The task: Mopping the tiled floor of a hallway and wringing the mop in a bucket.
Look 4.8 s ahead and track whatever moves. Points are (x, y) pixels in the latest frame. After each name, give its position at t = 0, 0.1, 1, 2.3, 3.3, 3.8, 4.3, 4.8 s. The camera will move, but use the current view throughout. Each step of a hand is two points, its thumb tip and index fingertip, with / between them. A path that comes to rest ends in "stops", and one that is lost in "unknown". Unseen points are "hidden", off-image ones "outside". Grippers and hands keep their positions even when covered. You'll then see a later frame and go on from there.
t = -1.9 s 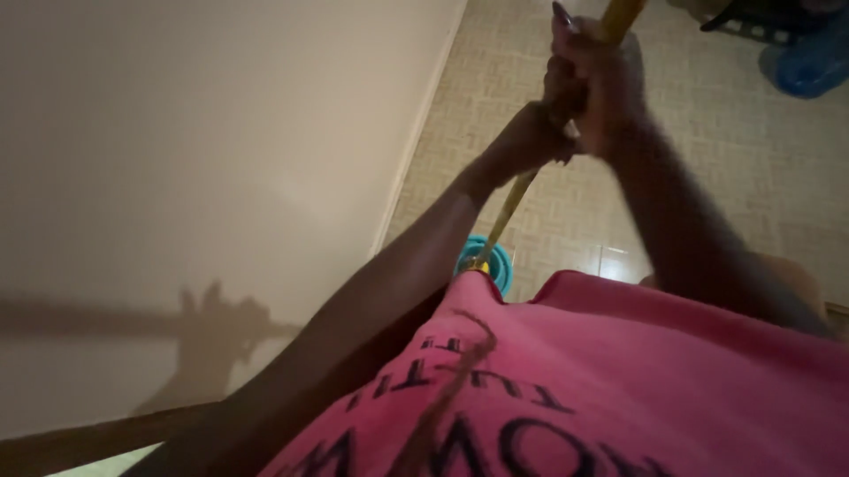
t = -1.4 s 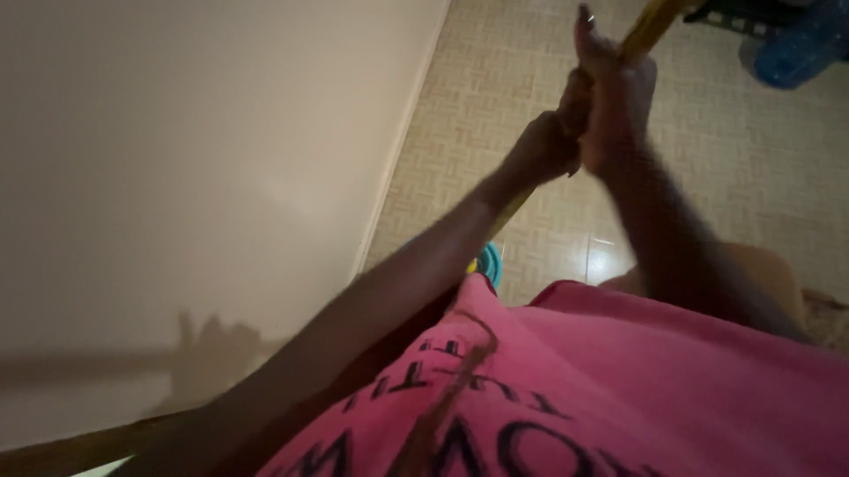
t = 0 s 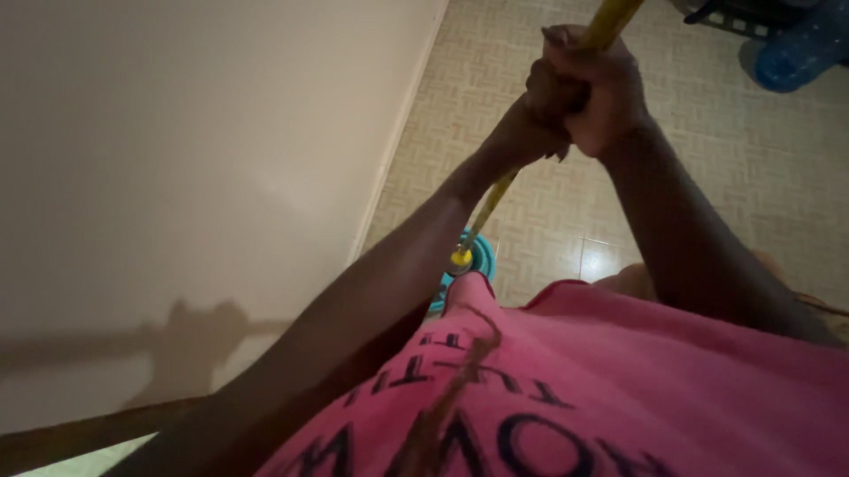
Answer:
yellow-handled string mop: (504, 184) (501, 185) (504, 201) (531, 227) (505, 212) (510, 217) (620, 145) (641, 141)
left hand: (569, 124)/(564, 119) (569, 116)/(567, 105) (599, 178)/(605, 169) (625, 204)/(612, 206) (576, 207)/(567, 210) (586, 180)/(580, 183) (620, 168)/(617, 173) (626, 166)/(621, 165)
right hand: (552, 38)/(577, 68) (542, 43)/(562, 63) (596, 100)/(596, 137) (624, 146)/(640, 178) (571, 159)/(581, 178) (596, 102)/(596, 134) (630, 95)/(620, 124) (636, 82)/(628, 112)

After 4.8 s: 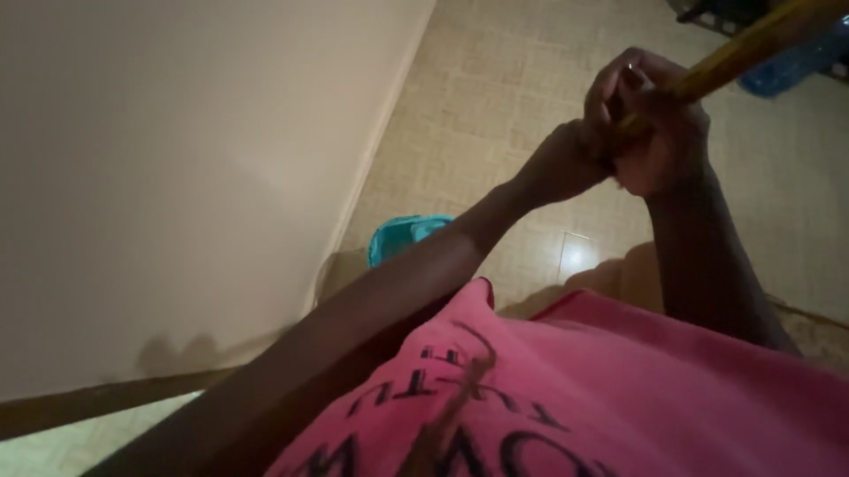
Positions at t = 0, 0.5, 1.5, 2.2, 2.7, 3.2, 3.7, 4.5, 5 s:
yellow-handled string mop: (629, 129) (498, 198) (494, 186) (646, 131) (494, 175) (495, 170) (510, 181) (498, 180) (482, 179)
left hand: (613, 154)/(608, 153) (593, 178)/(582, 176) (579, 172)/(572, 171) (590, 178)/(582, 174) (581, 165)/(578, 164) (578, 157)/(572, 161) (609, 169)/(612, 154) (601, 147)/(589, 136) (571, 168)/(565, 164)
right hand: (629, 64)/(618, 96) (619, 85)/(608, 125) (598, 90)/(599, 119) (594, 110)/(607, 141) (595, 88)/(600, 125) (591, 82)/(595, 106) (645, 95)/(646, 122) (616, 53)/(627, 96) (572, 78)/(568, 113)

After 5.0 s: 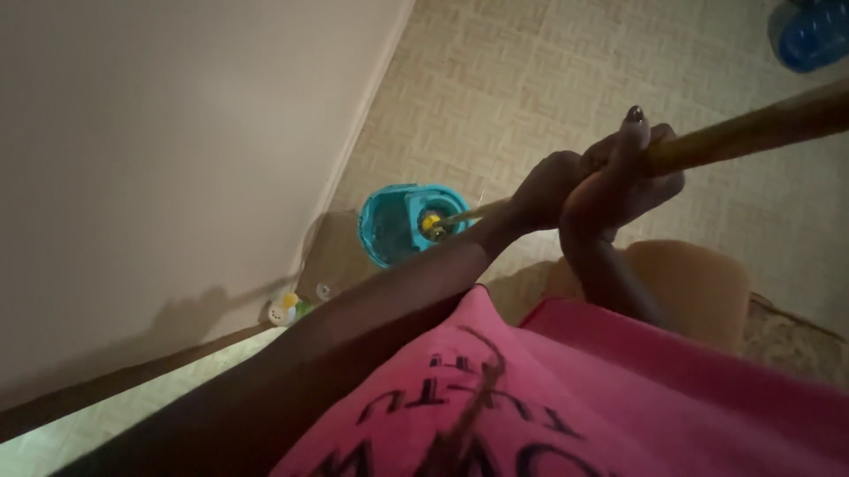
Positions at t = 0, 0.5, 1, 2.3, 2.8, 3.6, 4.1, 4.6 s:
yellow-handled string mop: (500, 205) (511, 194) (649, 148) (645, 246) (520, 281) outside outside outside
left hand: (602, 199)/(596, 190) (604, 195)/(603, 184) (597, 180)/(599, 150) (582, 218)/(588, 219) (474, 272)/(480, 266) (216, 446)/(218, 436) outside outside
right hand: (635, 119)/(622, 161) (633, 129)/(630, 157) (617, 134)/(611, 169) outside (712, 173)/(659, 207) outside outside outside

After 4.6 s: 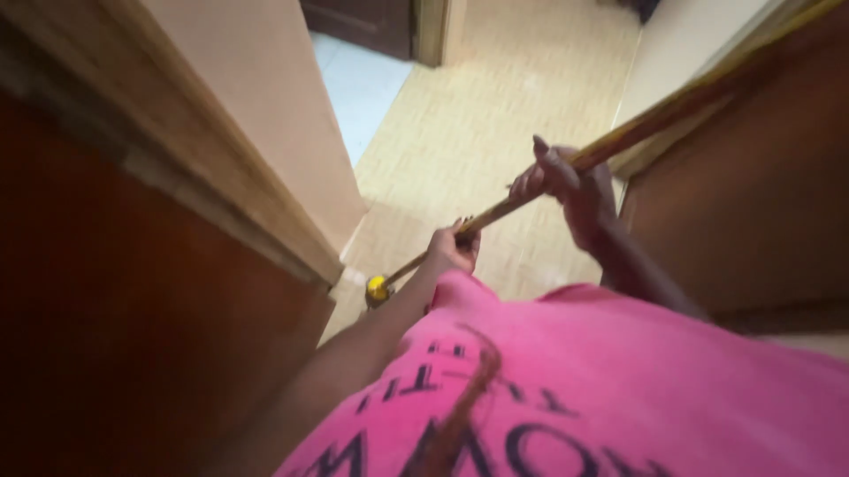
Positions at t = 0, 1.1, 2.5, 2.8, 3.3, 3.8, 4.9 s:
yellow-handled string mop: (491, 215) outside outside outside outside outside outside
left hand: (461, 215)/(465, 216) (566, 0)/(570, 2) outside outside outside outside outside
right hand: (540, 153)/(539, 182) outside outside outside outside outside outside

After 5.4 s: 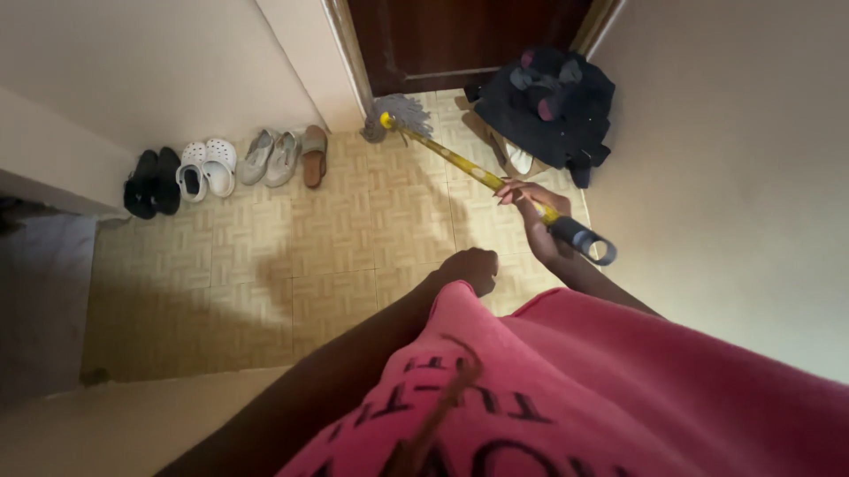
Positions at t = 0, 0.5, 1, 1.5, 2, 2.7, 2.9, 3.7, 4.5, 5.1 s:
yellow-handled string mop: (471, 168) (523, 248) (531, 198) (570, 297) (450, 278) (623, 215) (631, 211) (572, 249) (592, 259) (540, 161)
left hand: (488, 279)/(492, 272) (495, 294)/(495, 289) (502, 286)/(495, 260) (549, 339)/(560, 285) (447, 288)/(436, 283) (577, 217)/(596, 206) (583, 203)/(605, 192) (588, 303)/(600, 282) (513, 304)/(509, 290) (507, 314)/(501, 304)
right hand: (521, 195)/(510, 205) (589, 261)/(586, 284) (616, 202)/(611, 212) (768, 294)/(776, 319) (512, 237)/(528, 256) (782, 188)/(779, 219) (766, 217)/(756, 242) (736, 346)/(715, 354) (708, 339)/(680, 336) (586, 192)/(571, 200)

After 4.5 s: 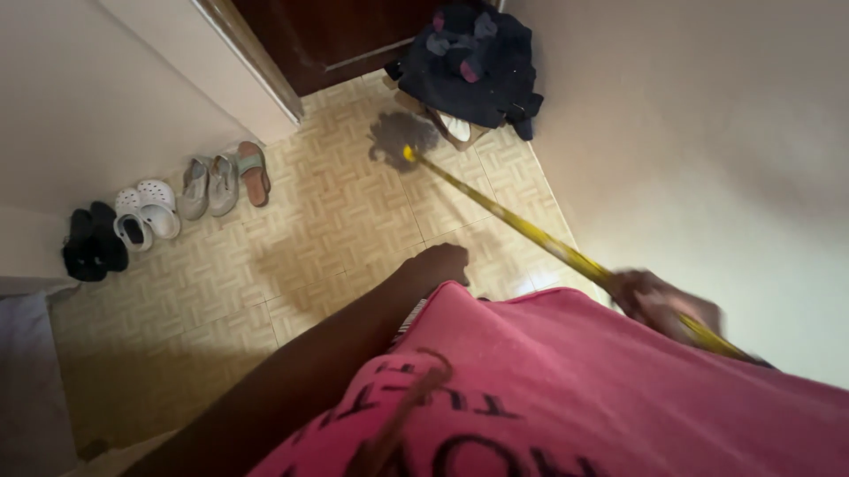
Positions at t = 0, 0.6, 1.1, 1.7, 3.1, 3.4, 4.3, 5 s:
yellow-handled string mop: (524, 228) (449, 142) (517, 228) (411, 171) (526, 216) (455, 213) (448, 179) (483, 207)
left hand: (466, 286)/(460, 273) (460, 299)/(454, 290) (459, 290)/(451, 281) (447, 253)/(433, 226) (442, 295)/(439, 290) (441, 296)/(438, 291) (420, 314)/(416, 311) (434, 284)/(431, 280)
right hand: (642, 283)/(618, 284) (500, 163)/(490, 173) (717, 268)/(713, 281) (461, 189)/(460, 205) (741, 160)/(748, 194) (564, 174)/(570, 196) (606, 95)/(568, 107) (662, 108)/(650, 119)

